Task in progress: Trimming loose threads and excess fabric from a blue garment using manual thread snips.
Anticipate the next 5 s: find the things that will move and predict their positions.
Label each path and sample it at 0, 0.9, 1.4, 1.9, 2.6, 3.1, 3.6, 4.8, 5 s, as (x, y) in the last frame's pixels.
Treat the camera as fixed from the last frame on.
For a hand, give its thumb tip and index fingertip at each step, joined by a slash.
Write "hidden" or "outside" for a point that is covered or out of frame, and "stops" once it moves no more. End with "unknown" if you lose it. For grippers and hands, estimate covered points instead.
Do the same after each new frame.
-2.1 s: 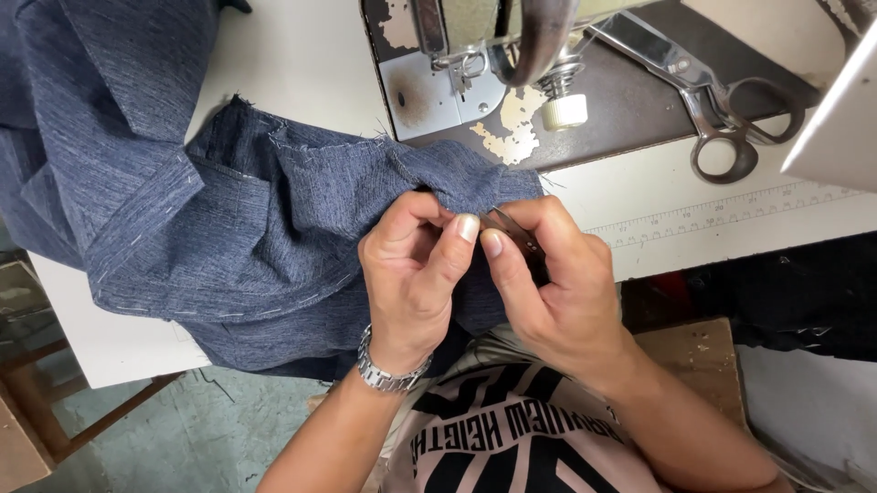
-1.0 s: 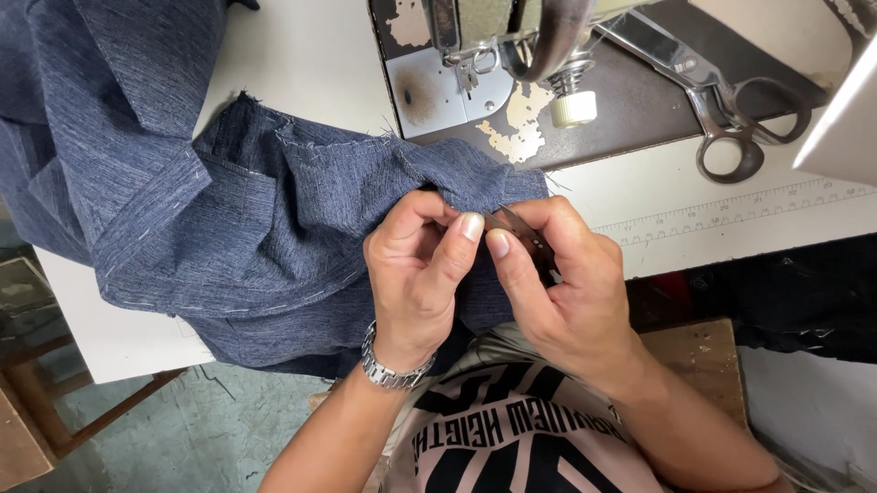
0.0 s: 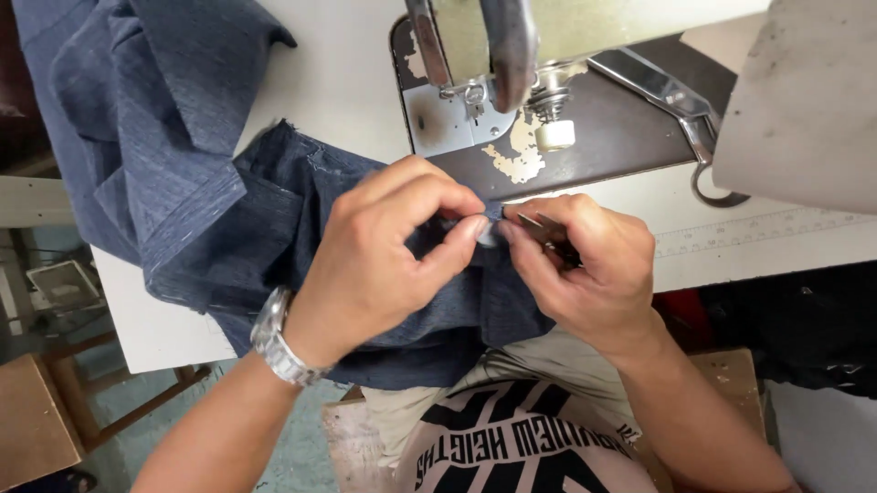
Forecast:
blue denim garment: (254, 219) (258, 211) (266, 215) (247, 229) (216, 245) (235, 221) (247, 243) (258, 231) (270, 216)
small black thread snips: (548, 233) (541, 261) (539, 267) (574, 285) (614, 220) (597, 347) (621, 355) (580, 278) (570, 236)
left hand: (479, 220)/(476, 215) (477, 232)/(483, 233) (479, 244)/(484, 236) (469, 230)/(475, 221) (448, 267)/(455, 282) (443, 245)/(454, 245) (471, 327)/(486, 351) (510, 265)/(495, 252) (513, 229)/(504, 212)
right hand: (509, 222)/(523, 221) (509, 253)/(518, 245) (502, 253)/(509, 246) (494, 364)/(522, 253) (526, 226)/(555, 179) (547, 318)/(548, 315) (580, 322)/(590, 322) (545, 285)/(530, 253) (539, 234)/(537, 219)

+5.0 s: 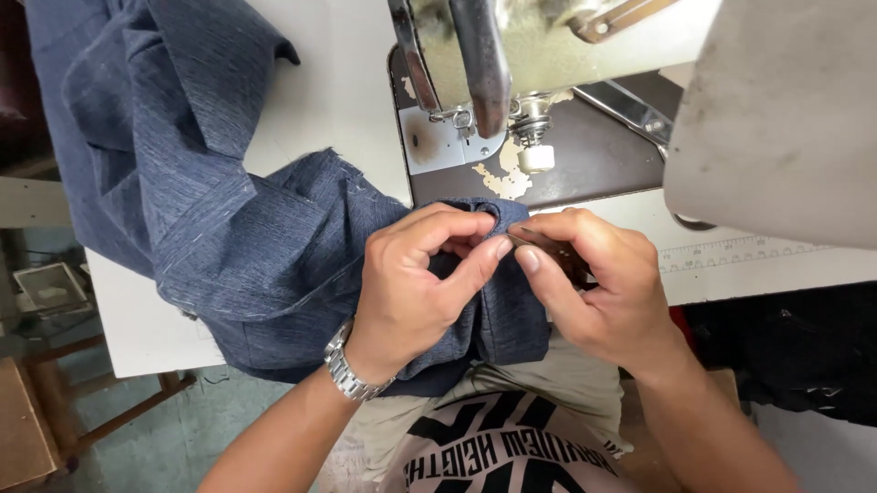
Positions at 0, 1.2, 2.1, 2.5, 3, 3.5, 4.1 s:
small black thread snips: (555, 253) (564, 251) (567, 258) (566, 258) (566, 259) stops
left hand: (501, 245)/(493, 229) (505, 235)/(502, 227) (507, 240)/(504, 230) (506, 239)/(502, 229) (509, 241)/(505, 231) stops

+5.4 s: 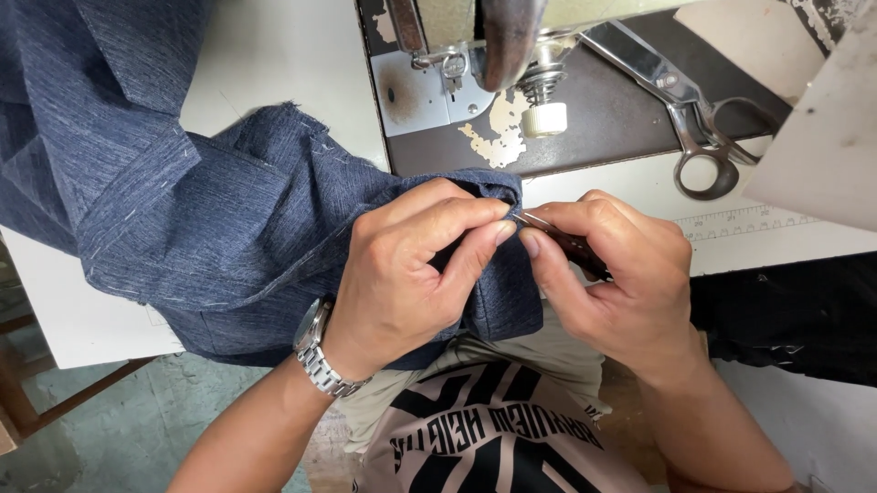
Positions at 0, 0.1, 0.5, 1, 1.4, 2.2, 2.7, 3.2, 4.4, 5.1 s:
blue denim garment: (226, 196) (224, 197) (224, 196) (225, 196) (219, 202) (198, 228) (201, 225) (206, 226) (148, 242) (179, 260)
small black thread snips: (567, 244) (566, 244) (566, 261) (597, 238) (626, 296) (597, 286) (555, 277) (638, 224) (532, 324) (566, 322)
left hand: (506, 223)/(504, 213) (503, 224)/(504, 212) (503, 230)/(504, 214) (507, 228)/(510, 217) (500, 234)/(491, 227) (494, 289)/(486, 270) (492, 288)/(497, 270) (498, 293)/(494, 277) (398, 439)/(416, 423) (447, 454)/(474, 376)
right hand: (529, 229)/(534, 228) (527, 228)/(531, 224) (523, 251)/(529, 240) (521, 239)/(548, 231) (570, 318)/(586, 320) (535, 285)/(553, 272) (511, 286)/(538, 269) (563, 224)/(575, 209) (474, 344)/(491, 331) (505, 349)/(538, 325)

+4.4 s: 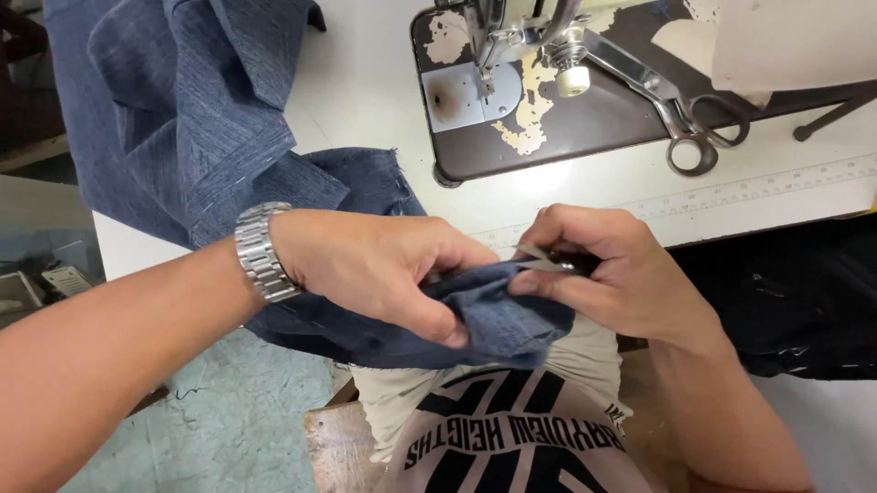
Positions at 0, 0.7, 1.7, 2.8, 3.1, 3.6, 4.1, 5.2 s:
blue denim garment: (267, 178) (281, 201) (310, 151) (301, 164) (309, 152) (280, 163) (279, 156) (285, 166)
small black thread snips: (562, 262) (590, 265) (593, 273) (554, 244) (575, 292) (602, 203) (560, 195) (576, 186)
left hand: (461, 342)/(473, 333) (500, 361)/(515, 310) (478, 276)/(479, 266) (470, 279)/(465, 281) (465, 253)/(498, 236) (480, 242)/(510, 187) (457, 234)/(500, 186) (499, 252)/(522, 187)
right hand: (513, 284)/(527, 272) (539, 293)/(565, 271) (510, 312)/(515, 262) (498, 255)/(511, 263) (493, 391)/(530, 265) (589, 225)/(536, 185) (527, 220)/(533, 214) (527, 234)/(551, 194)

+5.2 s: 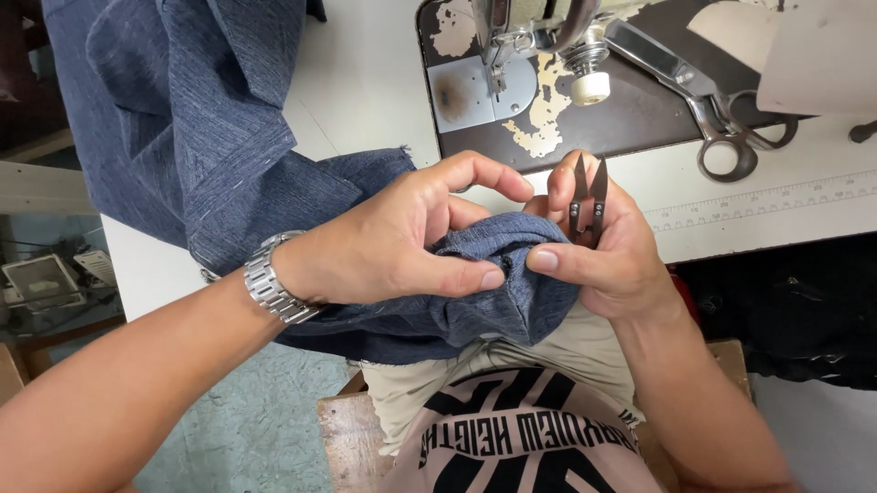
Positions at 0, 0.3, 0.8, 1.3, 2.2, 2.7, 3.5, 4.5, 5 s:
blue denim garment: (274, 185) (274, 183) (275, 185) (275, 187) (271, 185) (256, 172) (258, 172) (278, 186) (281, 184)
small black thread snips: (588, 203) (584, 201) (598, 201) (613, 228) (603, 226) (577, 236) (584, 227) (599, 212) (627, 220)
left hand: (499, 278)/(528, 204) (494, 284)/(522, 203) (499, 294)/(527, 205) (493, 258)/(522, 189) (489, 273)/(530, 199) (482, 237)/(543, 191) (497, 278)/(548, 174) (501, 263)/(536, 173) (501, 256)/(529, 175)
right hand: (532, 254)/(561, 209) (527, 250)/(556, 205) (535, 249)/(558, 199) (542, 238)/(554, 210) (552, 275)/(568, 239) (526, 282)/(507, 256) (524, 265)/(510, 251) (532, 247)/(537, 237) (537, 247)/(566, 204)

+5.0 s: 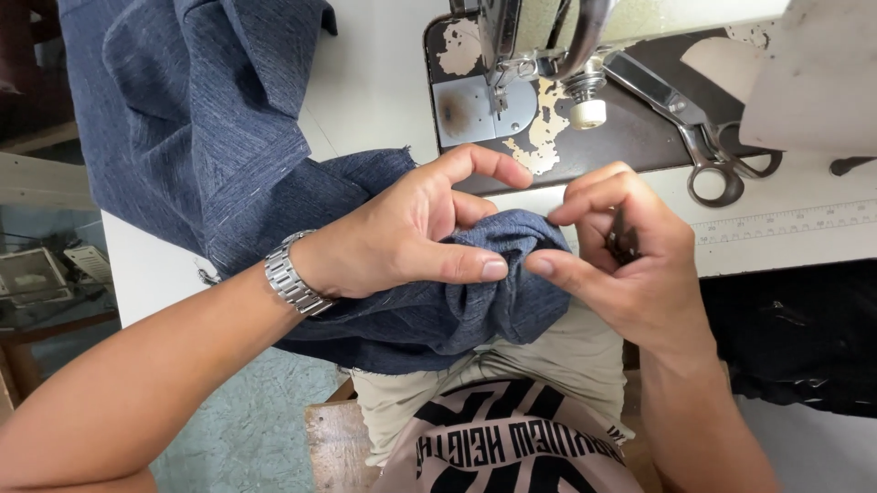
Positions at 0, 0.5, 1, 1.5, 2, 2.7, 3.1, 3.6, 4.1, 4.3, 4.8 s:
blue denim garment: (288, 189) (267, 127) (250, 114) (218, 150) (283, 208) (269, 192) (261, 167) (273, 176) (293, 183) (299, 185) (307, 188)
small black thread snips: (619, 238) (610, 234) (573, 248) (484, 332) (519, 315) (576, 288) (573, 288) (577, 290) (584, 281) (593, 286) (600, 240)
left hand: (498, 268)/(527, 191) (467, 313)/(484, 240) (468, 238)/(452, 213) (350, 188)/(356, 215) (422, 297)/(400, 272) (398, 246)/(364, 178) (463, 307)/(505, 263) (493, 278)/(475, 285) (510, 282)/(499, 286) (509, 282)/(498, 286) (522, 271)/(518, 267)
right hand: (532, 260)/(561, 221) (551, 261)/(552, 254) (535, 271)/(535, 264) (445, 320)/(469, 307) (421, 426)/(412, 374) (509, 274)/(513, 237) (525, 284)/(518, 277) (533, 291)/(533, 299) (527, 276)/(519, 273) (524, 278)/(529, 275) (544, 250)/(541, 257)

